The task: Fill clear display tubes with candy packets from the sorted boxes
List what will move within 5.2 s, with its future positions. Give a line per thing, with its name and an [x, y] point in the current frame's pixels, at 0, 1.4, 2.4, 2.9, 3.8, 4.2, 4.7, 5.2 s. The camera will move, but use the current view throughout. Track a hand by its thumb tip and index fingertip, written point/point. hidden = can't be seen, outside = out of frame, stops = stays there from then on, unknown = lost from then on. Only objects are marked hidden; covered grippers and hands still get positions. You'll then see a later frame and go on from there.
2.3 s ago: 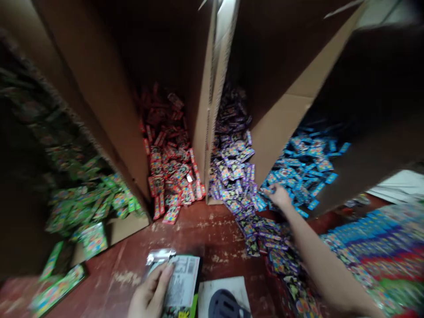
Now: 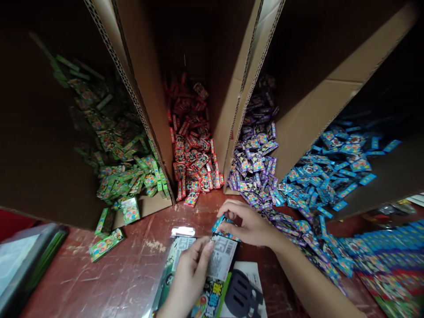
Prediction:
clear display sleeve with green printed card: [213, 283] [202, 268] [201, 288] [190, 274] [179, 284] [185, 291] [175, 290] [164, 290]
purple candy packet: hidden [253, 183] [202, 242] hidden hidden hidden hidden hidden
red candy packet: [191, 200] [191, 200] [191, 200] [193, 196] [195, 206] [189, 236] hidden hidden
green candy packet: [131, 209] [131, 209] [131, 209] [131, 209] [131, 209] [131, 209] [131, 209] [160, 225]
left hand: [213, 243]/[219, 240] [194, 244]/[196, 243] [197, 252]/[201, 248] [181, 250]/[185, 249] [174, 253]/[179, 250] [181, 253]/[188, 251] [168, 258]/[174, 263] [153, 260]/[162, 259]
right hand: [222, 227]/[219, 220] [250, 186]/[251, 182] [207, 251]/[206, 249] [186, 200]/[196, 192] [194, 201]/[191, 196] [192, 232]/[187, 228] [152, 218]/[159, 223] [153, 223]/[154, 210]

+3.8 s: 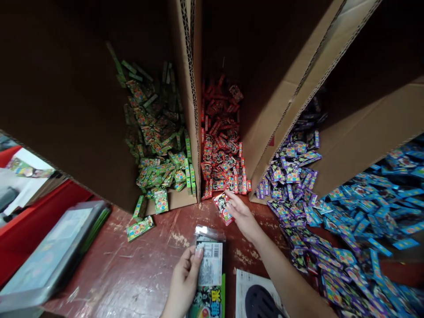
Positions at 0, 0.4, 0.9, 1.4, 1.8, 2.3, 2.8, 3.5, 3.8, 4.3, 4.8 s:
clear display sleeve with green printed card: [208, 284] [215, 293] [204, 289] [194, 286] [210, 298] [218, 310] outside [224, 317] [227, 315] [224, 315] outside
red candy packet: [224, 208] [218, 238] hidden hidden hidden hidden hidden hidden hidden hidden hidden
green candy packet: [161, 201] [161, 201] [161, 201] [187, 220] [213, 243] hidden hidden hidden hidden hidden hidden
left hand: [205, 251]/[208, 250] [211, 253]/[216, 253] [198, 255]/[202, 262] [185, 254]/[191, 254] [204, 259]/[208, 259] [208, 270]/[205, 249] [214, 270]/[213, 267] [230, 258]/[227, 261] [234, 259]/[231, 264] [230, 262]/[223, 259] [241, 271]/[234, 260]
right hand: [224, 203]/[219, 197] [222, 234]/[216, 229] [184, 213]/[190, 218] [185, 218]/[185, 205] [214, 247]/[208, 238] [227, 261]/[224, 248] [224, 268]/[223, 271] [258, 279]/[255, 264] [258, 275]/[257, 282] [255, 273]/[250, 255] [244, 257]/[242, 229]

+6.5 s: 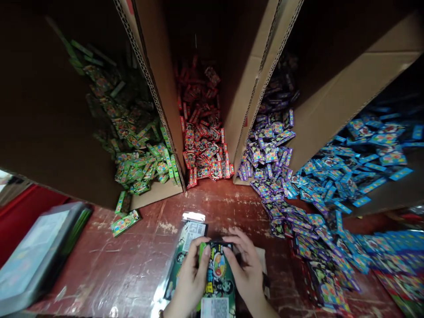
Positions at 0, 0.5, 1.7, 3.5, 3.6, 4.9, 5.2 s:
clear display sleeve with green printed card: [182, 256] [182, 256] [182, 256] [182, 256] [193, 252] [203, 262] [200, 278]
left hand: [208, 250]/[210, 242] [215, 245]/[215, 241] [230, 248]/[224, 239] unknown
right hand: [231, 248]/[235, 232] [228, 243]/[238, 218] [223, 235]/[227, 237] [392, 248]/[400, 244] [351, 235]/[350, 230] [217, 224]/[218, 234] [213, 231]/[210, 237]

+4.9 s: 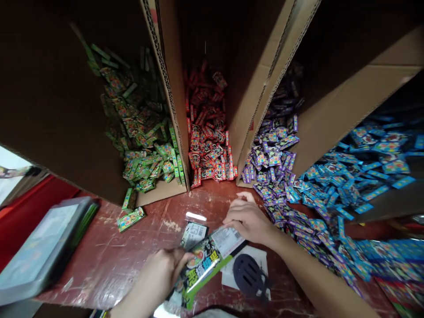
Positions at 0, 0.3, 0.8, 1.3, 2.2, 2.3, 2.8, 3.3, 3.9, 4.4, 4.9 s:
clear display sleeve with green printed card: [207, 259] [205, 273] [216, 253] [219, 242] [214, 229] [215, 232] [217, 238] [219, 244] [214, 255] [218, 254] [223, 258]
blue candy packet: hidden hidden hidden hidden hidden hidden [292, 188] [308, 198] [255, 204] [267, 200] [237, 217]
left hand: [194, 252]/[192, 265] [205, 248]/[209, 240] [226, 219]/[223, 226] [206, 213]/[208, 211] [207, 209]/[208, 212] unknown
right hand: [223, 222]/[223, 231] [219, 228]/[217, 233] [227, 227]/[239, 235] [226, 238]/[225, 225] unknown

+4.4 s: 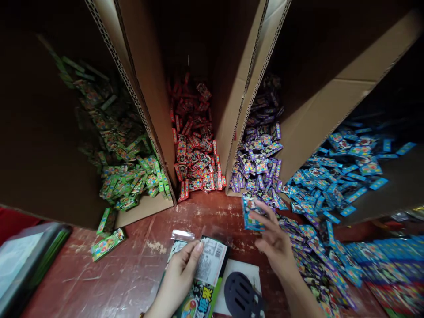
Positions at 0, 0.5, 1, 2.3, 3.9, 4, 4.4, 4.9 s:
clear display sleeve with green printed card: [205, 281] [209, 285] [211, 280] [207, 287] [186, 290] [186, 289] [176, 292] [169, 300]
blue candy packet: [252, 215] [223, 236] [216, 240] hidden hidden hidden hidden hidden
red candy packet: hidden hidden hidden hidden [194, 235] [192, 231] [180, 241] hidden
green candy packet: [108, 244] [108, 244] [108, 244] [108, 244] [108, 244] [108, 244] [108, 244] [139, 228]
left hand: [204, 246]/[212, 248] [209, 250]/[218, 247] [204, 243]/[211, 243] [207, 248]/[214, 245] [180, 253]/[190, 249] [179, 253]/[190, 250] [168, 254]/[179, 251] [162, 263]/[173, 258]
right hand: [252, 231]/[249, 216] [232, 236]/[226, 225] [225, 249]/[219, 239] [224, 244]/[218, 229] [196, 232]/[195, 224] [195, 229]/[195, 222] [186, 240]/[185, 236] unknown

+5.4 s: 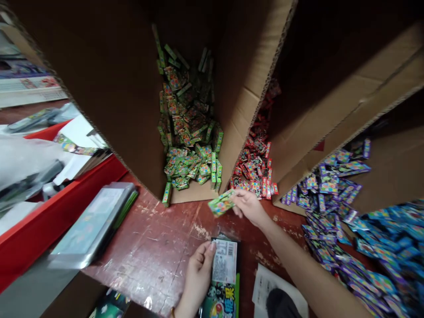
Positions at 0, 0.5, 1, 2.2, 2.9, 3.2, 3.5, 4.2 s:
clear display sleeve with green printed card: [223, 283] [252, 294] [256, 299] [251, 308] [248, 306] [252, 307] [252, 307] [250, 310]
green candy packet: [223, 203] [254, 238] [255, 244] hidden hidden hidden hidden hidden
left hand: [216, 244]/[221, 246] [246, 254]/[246, 251] [248, 257]/[249, 253] [236, 259]/[232, 244] [242, 256]/[239, 251] [245, 259]/[239, 252] [244, 250]/[243, 251] [251, 263]/[247, 260]
right hand: [226, 200]/[224, 201] [253, 230]/[246, 221] [256, 238]/[250, 229] [254, 255]/[247, 250] [256, 259]/[255, 255] [257, 259]/[256, 257] [255, 254]/[251, 252] [256, 263]/[253, 260]

